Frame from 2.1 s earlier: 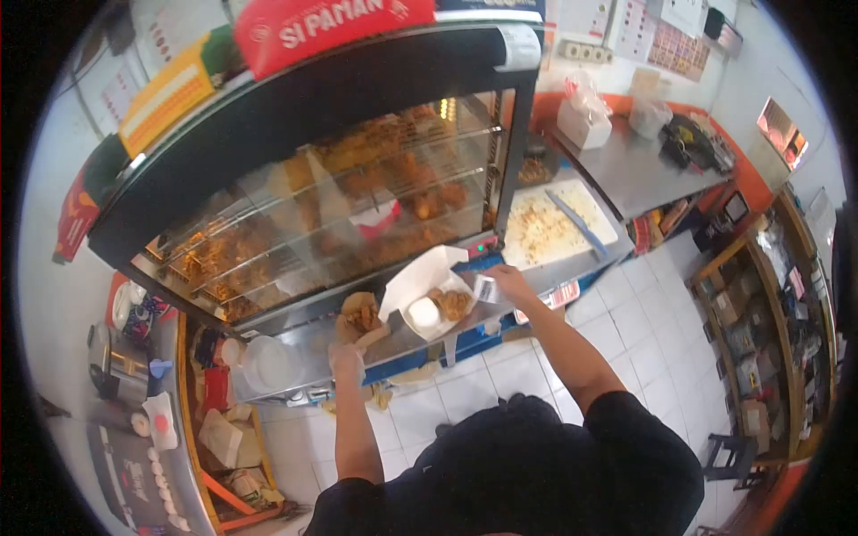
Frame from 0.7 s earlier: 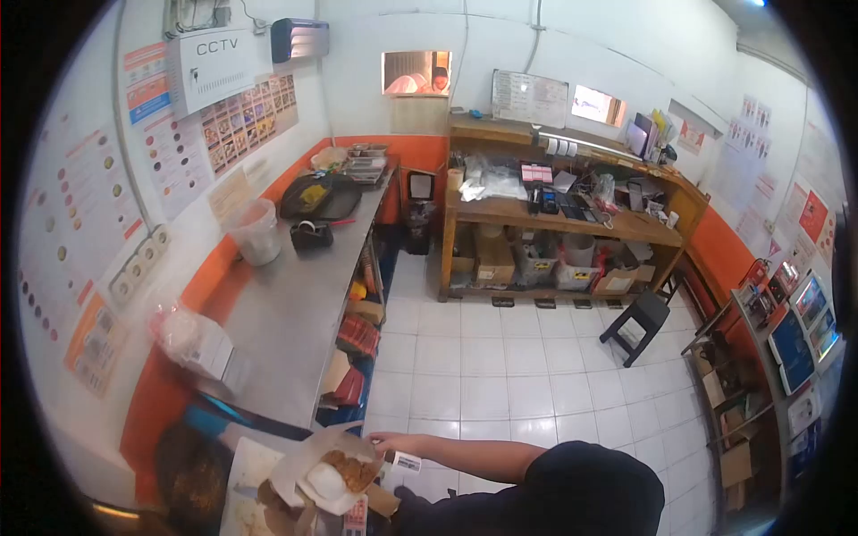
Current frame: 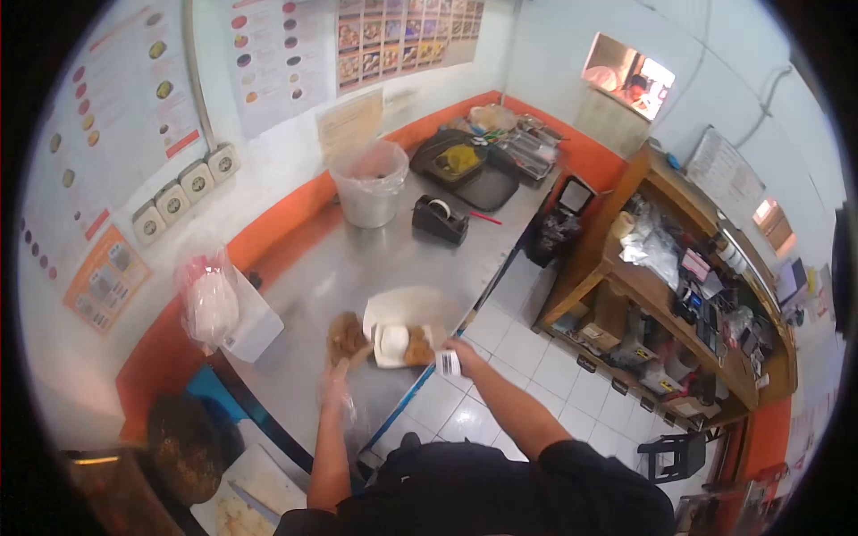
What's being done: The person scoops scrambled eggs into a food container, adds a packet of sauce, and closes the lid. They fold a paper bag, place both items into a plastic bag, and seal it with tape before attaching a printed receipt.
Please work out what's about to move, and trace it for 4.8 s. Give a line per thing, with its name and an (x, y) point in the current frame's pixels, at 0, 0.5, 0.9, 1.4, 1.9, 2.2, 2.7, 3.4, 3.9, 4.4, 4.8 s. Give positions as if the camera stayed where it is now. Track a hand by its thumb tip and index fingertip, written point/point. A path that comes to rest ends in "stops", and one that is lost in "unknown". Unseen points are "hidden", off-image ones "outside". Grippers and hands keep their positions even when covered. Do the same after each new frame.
red and white takeaway food box: (402, 335) (418, 240) stops
brown paper bag of fried food: (349, 340) (347, 307) stops
printed receipt: (448, 363) (464, 314) (442, 314) (409, 314) (356, 229) (370, 226) (441, 235) (452, 266) stops
green sauce packet: hidden hidden hidden hidden hidden hidden hidden hidden hidden (362, 151) (414, 249)
left hand: (346, 363)/(337, 357) (438, 307)/(436, 309) (455, 284)/(447, 291) (371, 353)/(339, 342) (225, 509)/(225, 532) (209, 518)/(213, 531) (429, 266)/(428, 252) (447, 234)/(441, 231) (377, 160)/(372, 155) (375, 140)/(369, 139) (420, 222)/(411, 226)
right hand: (440, 344)/(436, 344) (441, 306)/(431, 301) (440, 291)/(438, 290) (377, 315)/(373, 316) (350, 219)/(341, 218) (377, 219)/(374, 208) (457, 238)/(445, 229) (466, 257)/(455, 251) (508, 218)/(502, 218) (519, 205)/(514, 206) (515, 203)/(511, 205)

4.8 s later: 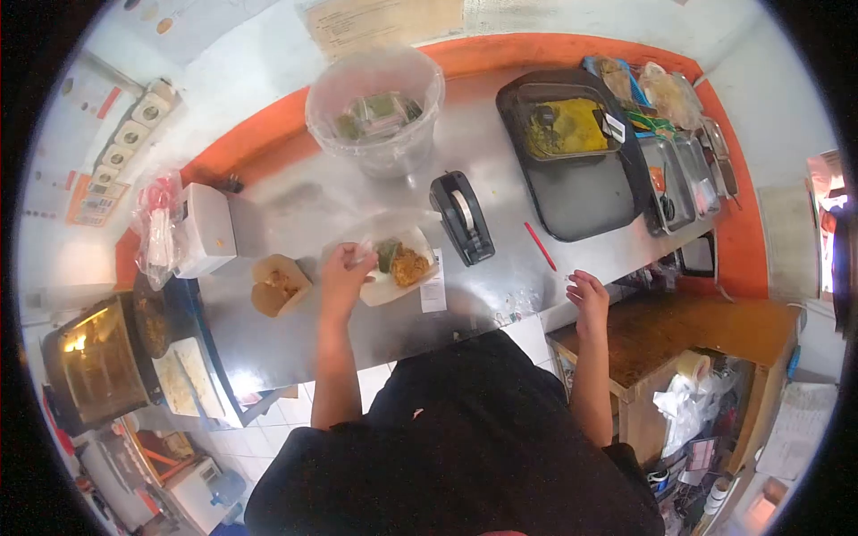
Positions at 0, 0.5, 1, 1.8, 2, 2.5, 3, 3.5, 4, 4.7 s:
black mesh food cover: (574, 151) (574, 151) (575, 133) (613, 24) (604, 17) (596, 19) stops
small serving scoop: hidden hidden (554, 114) (543, 112) (538, 112) (582, 102) (570, 114) (574, 130) (587, 103) (573, 107)
left hand: (373, 257)/(365, 249) (552, 265)/(547, 259) (580, 223)/(580, 222) (643, 31)/(642, 38) (629, 16)/(628, 26) (539, 137)/(539, 144) (536, 143)/(531, 140) (541, 144)/(539, 137) stops
right hand: (580, 279)/(576, 273) (602, 231)/(600, 234) (593, 205)/(595, 206) (543, 132)/(546, 135) (551, 129)/(553, 125) (587, 116)/(587, 115) (583, 130)/(580, 130) (576, 144)/(576, 145) (593, 114)/(592, 113) (588, 119)/(584, 117)

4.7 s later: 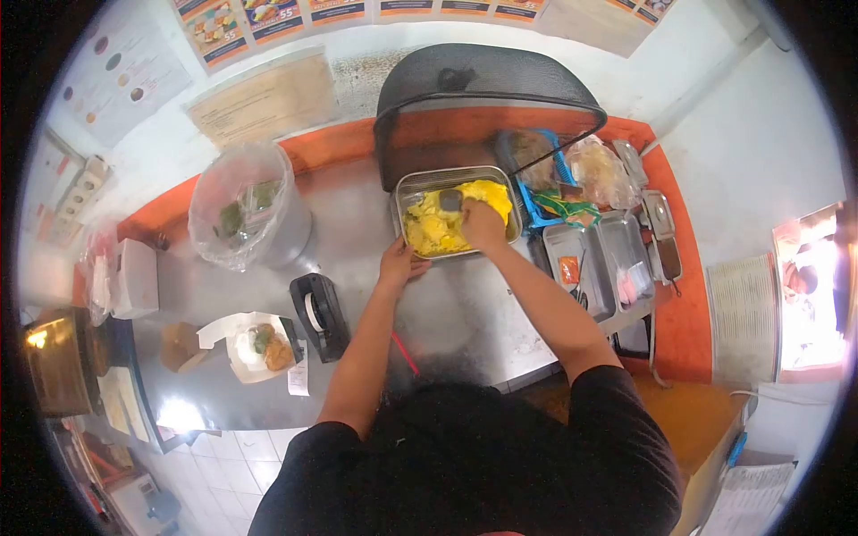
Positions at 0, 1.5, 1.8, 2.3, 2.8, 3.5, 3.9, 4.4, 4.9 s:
small serving scoop: (450, 201) (458, 223) (477, 197) (464, 208) (487, 217) (433, 237) (461, 229) (373, 277) (260, 325)
portion of scrambled eggs: hidden hidden hidden hidden hidden hidden (442, 228) (363, 276) (270, 337)
left hand: (411, 246)/(412, 234) (411, 240)/(415, 230) (410, 242)/(411, 230) (413, 245)/(412, 231) (413, 245)/(412, 232) (413, 243)/(414, 232) (405, 271)/(404, 260) (352, 439)/(366, 420) (262, 448)/(267, 425)
right hand: (466, 215)/(464, 212) (462, 230)/(461, 234) (483, 197)/(484, 194) (469, 222)/(479, 227) (498, 224)/(503, 228) (443, 240)/(446, 242) (465, 222)/(464, 225) (386, 275)/(394, 277) (269, 344)/(272, 336)

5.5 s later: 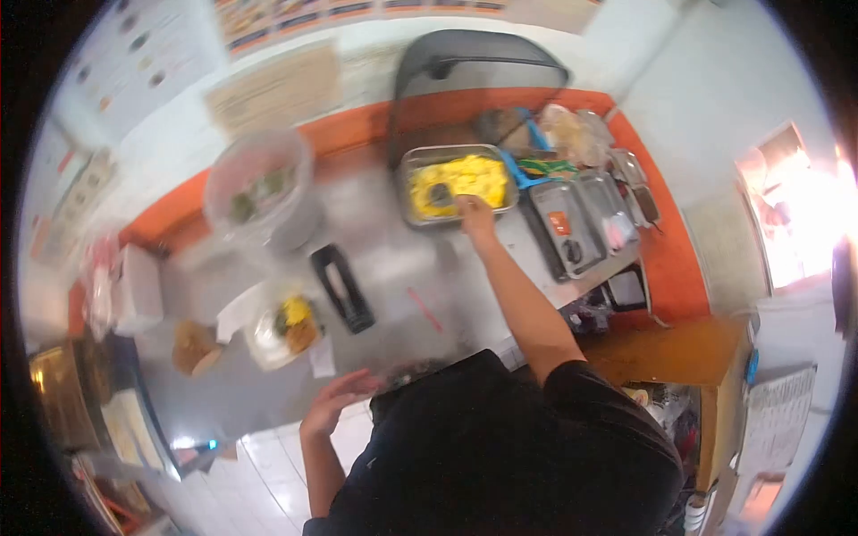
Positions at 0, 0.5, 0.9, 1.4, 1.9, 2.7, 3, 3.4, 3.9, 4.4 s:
small clear plastic sauce bag: hidden hidden (627, 208) (598, 173) (583, 169) (581, 168) (577, 170) (583, 176) (596, 171) (602, 189)
small steel pan lid: (596, 127) (596, 127) (596, 127) (596, 127) (598, 122) (597, 124) (595, 124) (630, 153) (635, 160) (635, 160)
left hand: (356, 398)/(367, 372) (547, 299)/(541, 287) (614, 222)/(608, 219) (603, 176)/(599, 175) (579, 171)/(577, 172) (584, 179)/(581, 178) (579, 183)/(576, 182) (583, 185)/(579, 185) (601, 183)/(596, 184) (607, 201)/(602, 202)
right hand: (461, 199)/(462, 201) (620, 221)/(621, 218) (630, 211)/(631, 210) (626, 149)/(625, 148) (601, 130)/(604, 126) (601, 127)/(603, 126) (592, 121)/(599, 118) (630, 153)/(634, 147) (619, 163)/(617, 162) (609, 197)/(608, 200)

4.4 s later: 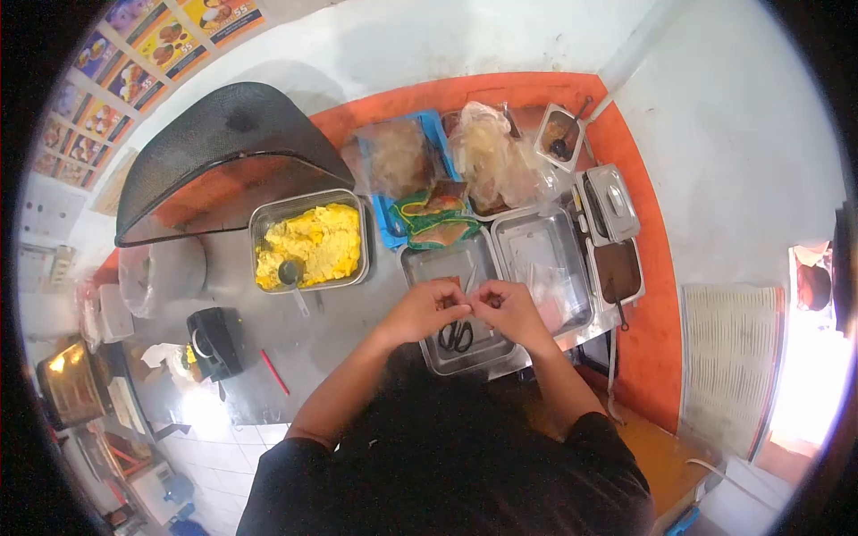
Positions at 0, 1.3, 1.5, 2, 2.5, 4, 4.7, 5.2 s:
small clear plastic sauce bag: (468, 287) (478, 240) (458, 247) (446, 237) (459, 250) (454, 245) (518, 182) (565, 120)
long black spoon: (567, 134) (567, 134) (571, 130) (577, 129) (572, 146) (579, 137) (586, 144) (617, 136)
left hand: (466, 312)/(460, 310) (466, 276)/(475, 226) (466, 273)/(464, 215) (459, 257)/(452, 211) (468, 270)/(465, 221) (465, 264)/(461, 215) (526, 213)/(529, 158) (572, 137)/(571, 94)
right hand: (473, 305)/(475, 307) (498, 229)/(501, 224) (581, 124)/(584, 131) (584, 111)/(587, 120) (587, 149)/(585, 150) (574, 133)/(573, 139) (598, 139)/(590, 143) (639, 143)/(631, 143)

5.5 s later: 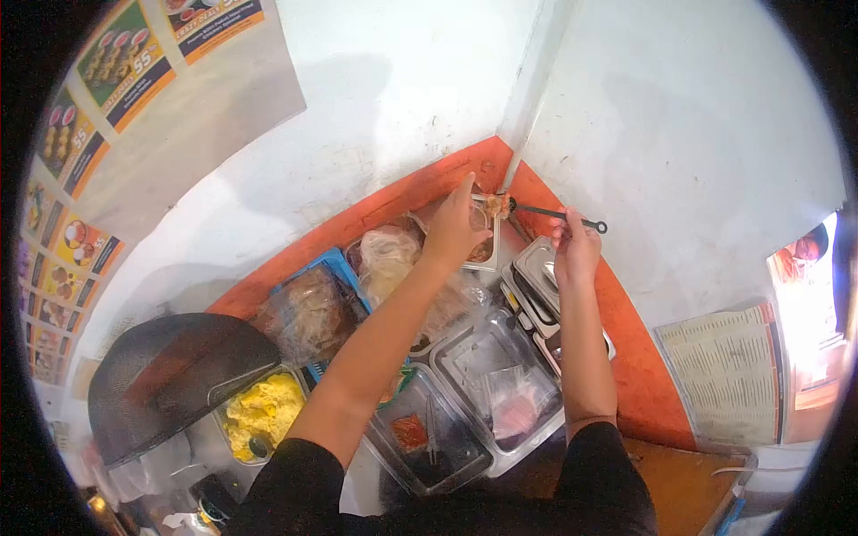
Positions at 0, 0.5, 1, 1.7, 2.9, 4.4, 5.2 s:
red and white takeaway food box: (185, 524) (185, 524) (185, 524) (185, 524) (185, 524) outside outside
portion of scrambled eggs: (205, 518) (205, 518) (205, 518) (205, 518) (205, 518) (223, 534) hidden
small clear plastic sauce bag: (477, 222) (480, 212) (478, 216) (369, 463) outside outside hidden
long black spoon: (546, 213) (530, 227) (547, 220) (458, 360) hidden hidden hidden
left hand: (490, 233)/(471, 177) (496, 226)/(466, 169) (490, 221)/(467, 167) (338, 472)/(284, 428) outside outside outside
right hand: (572, 209)/(562, 210) (543, 233)/(536, 227) (559, 228)/(550, 224) (399, 425)/(395, 417) outside outside outside

